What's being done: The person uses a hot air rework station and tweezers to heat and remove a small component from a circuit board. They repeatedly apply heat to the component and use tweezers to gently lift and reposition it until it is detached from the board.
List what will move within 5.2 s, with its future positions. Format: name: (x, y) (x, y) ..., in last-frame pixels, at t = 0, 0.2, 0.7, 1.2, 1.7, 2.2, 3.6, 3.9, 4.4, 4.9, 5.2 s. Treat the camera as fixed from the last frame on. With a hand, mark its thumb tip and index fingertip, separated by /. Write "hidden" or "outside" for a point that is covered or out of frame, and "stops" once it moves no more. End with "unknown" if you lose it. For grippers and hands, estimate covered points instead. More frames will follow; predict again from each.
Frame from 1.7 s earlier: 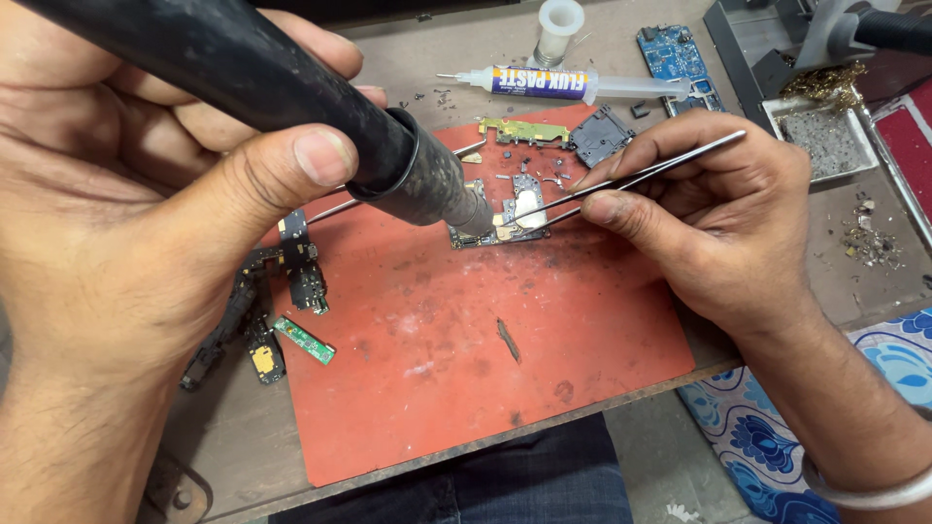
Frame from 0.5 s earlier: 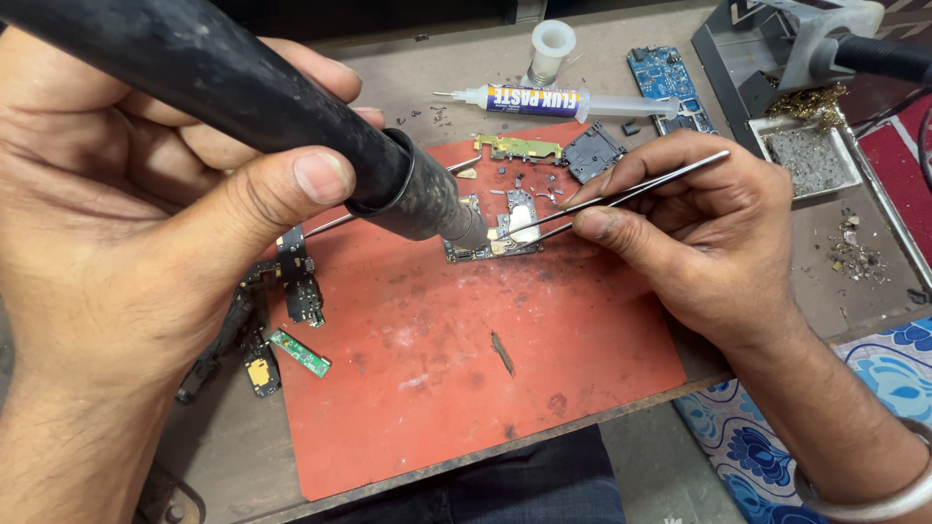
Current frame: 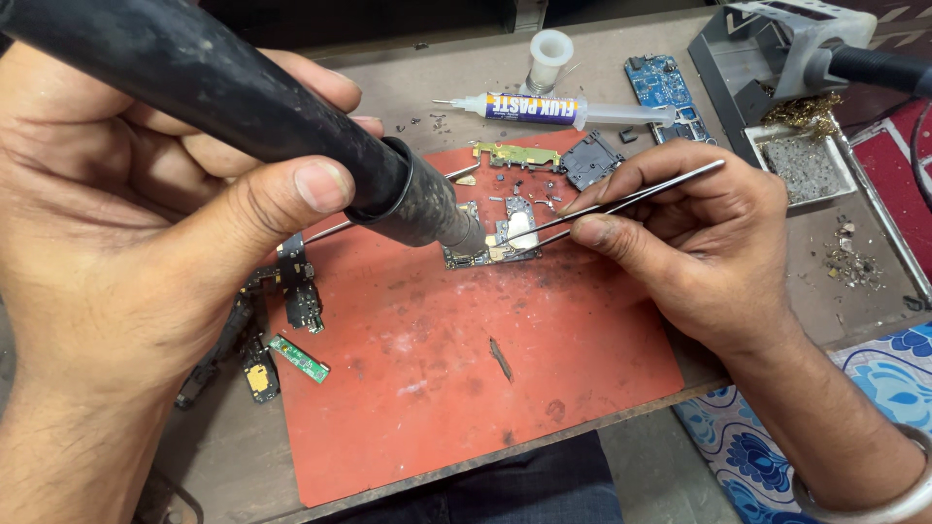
left hand: (332, 155)/(287, 90) (334, 157)/(288, 92) (336, 158)/(294, 92) (331, 159)/(269, 88) (331, 156)/(265, 89) (332, 157)/(264, 86) (327, 156)/(266, 84) (331, 158)/(272, 92) (335, 157)/(287, 92) (334, 161)/(284, 93) (331, 159)/(279, 95)

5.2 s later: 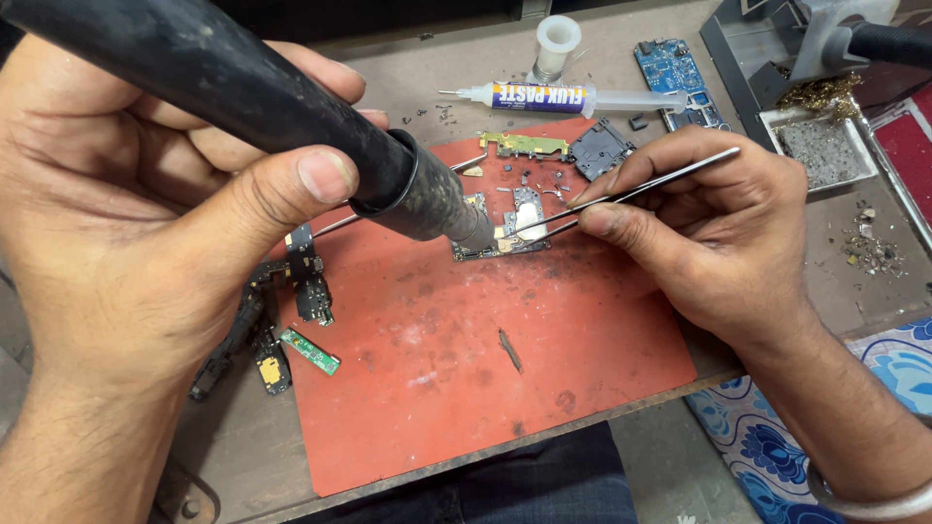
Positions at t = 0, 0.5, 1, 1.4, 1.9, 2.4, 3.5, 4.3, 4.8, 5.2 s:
metal tweezers: (620, 195) (619, 196) (622, 197) (620, 196) (622, 197) (621, 199) (622, 195) (641, 180) (628, 197) (628, 201)
right hand: (599, 211)/(622, 185) (599, 211)/(623, 185) (597, 212)/(621, 190) (598, 211)/(620, 186) (597, 212)/(620, 191) (596, 213)/(618, 189) (599, 211)/(620, 185) (625, 200)/(656, 161) (605, 216)/(625, 180) (600, 219)/(621, 184)

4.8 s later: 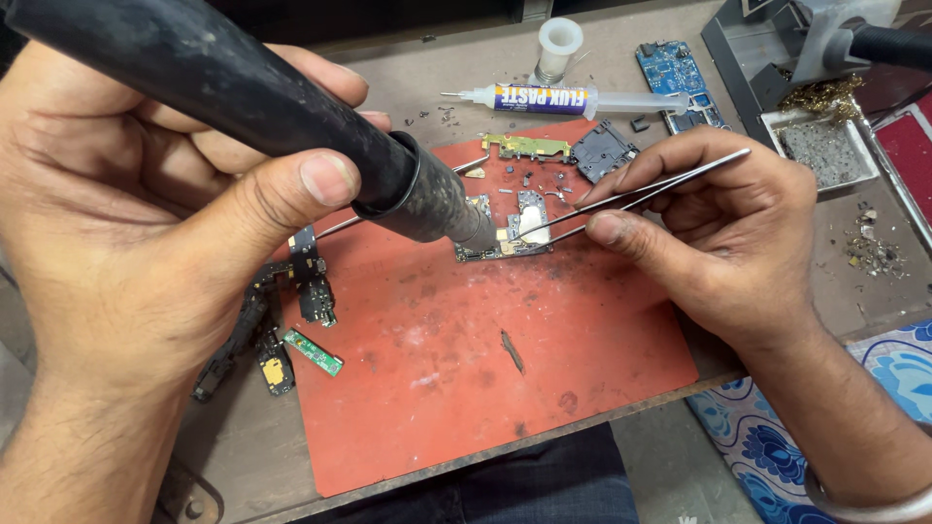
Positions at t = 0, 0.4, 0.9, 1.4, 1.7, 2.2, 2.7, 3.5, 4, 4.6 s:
black hot air gun handpiece: (282, 112) (286, 104) (310, 86) (307, 79) stops
left hand: (336, 149)/(277, 88) (336, 141)/(269, 74) (341, 112)/(265, 44) (338, 100)/(257, 33) (338, 90)/(261, 37) (338, 84)/(265, 27) stops

